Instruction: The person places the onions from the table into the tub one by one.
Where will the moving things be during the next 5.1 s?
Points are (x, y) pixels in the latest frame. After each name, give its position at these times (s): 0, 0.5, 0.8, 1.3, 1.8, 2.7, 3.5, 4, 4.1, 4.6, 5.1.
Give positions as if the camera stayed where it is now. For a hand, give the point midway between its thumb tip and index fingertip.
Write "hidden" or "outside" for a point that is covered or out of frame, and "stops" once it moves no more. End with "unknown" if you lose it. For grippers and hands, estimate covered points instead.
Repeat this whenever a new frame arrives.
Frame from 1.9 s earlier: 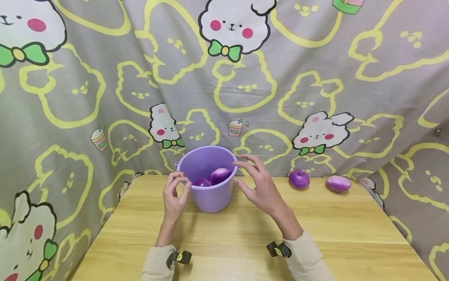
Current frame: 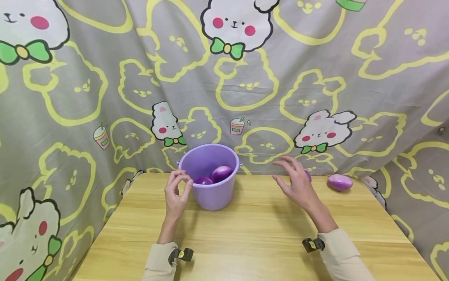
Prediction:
right hand: (274, 172) (280, 172) (282, 173) (289, 173) (294, 174) (297, 177) (295, 177) (295, 178) (295, 178) (296, 178) (298, 177)

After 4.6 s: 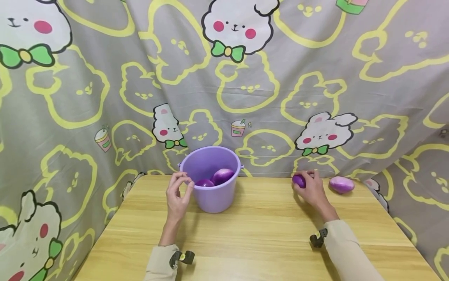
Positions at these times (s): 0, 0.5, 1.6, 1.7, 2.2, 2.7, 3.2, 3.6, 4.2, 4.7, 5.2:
purple onion: (301, 180) (303, 179) (305, 175) (305, 174) (304, 172) (302, 170) (302, 168) (302, 166) (302, 166) (301, 164) (297, 165)
right hand: (298, 180) (299, 179) (301, 175) (301, 174) (301, 172) (299, 170) (299, 170) (298, 170) (299, 169) (298, 169) (293, 171)

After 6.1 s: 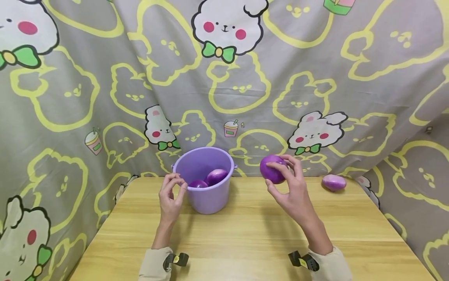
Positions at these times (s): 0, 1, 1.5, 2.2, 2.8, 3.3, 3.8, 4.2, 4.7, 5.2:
purple onion: (274, 169) (248, 167) (235, 163) (221, 162) (210, 163) (205, 167) (199, 174) stops
right hand: (269, 176) (243, 173) (228, 169) (214, 166) (203, 167) (199, 170) (202, 170) (207, 168) (220, 169) (235, 171)

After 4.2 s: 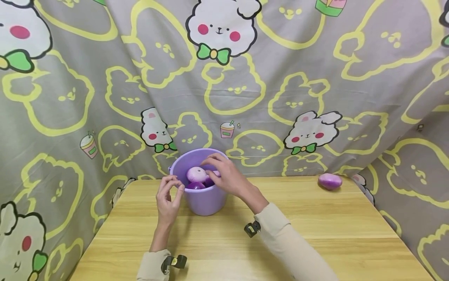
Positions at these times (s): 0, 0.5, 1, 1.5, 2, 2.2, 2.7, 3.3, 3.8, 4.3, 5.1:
right hand: (204, 170) (217, 170) (231, 172) (245, 172) (256, 174) (263, 174) (276, 174) (288, 173) (298, 172) (308, 169) (317, 168)

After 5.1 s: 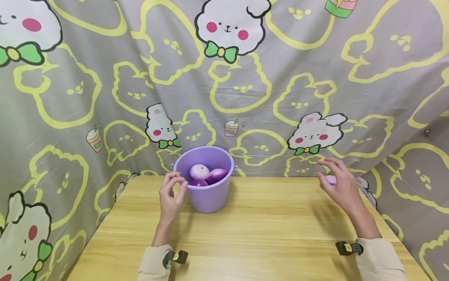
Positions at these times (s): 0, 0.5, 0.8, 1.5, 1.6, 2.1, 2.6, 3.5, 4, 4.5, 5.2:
right hand: (321, 170) (323, 170) (325, 170) (327, 171) (327, 171) (328, 173) (328, 175) (326, 179) (327, 180) (326, 180) (332, 176)

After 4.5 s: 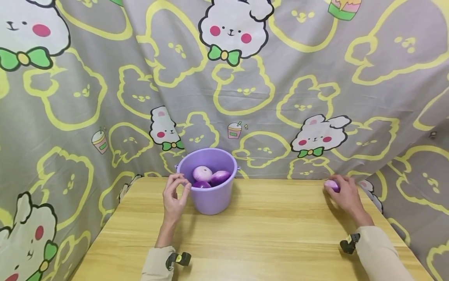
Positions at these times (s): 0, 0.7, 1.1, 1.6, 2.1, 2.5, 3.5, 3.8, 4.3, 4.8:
pale purple onion: (334, 186) (338, 181) (340, 179) (342, 177) (341, 174) (340, 173) (336, 168) (332, 167) (328, 168) (320, 169)
right hand: (330, 183) (336, 178) (338, 177) (340, 176) (340, 174) (338, 172) (334, 169) (331, 169) (325, 170) (317, 172)

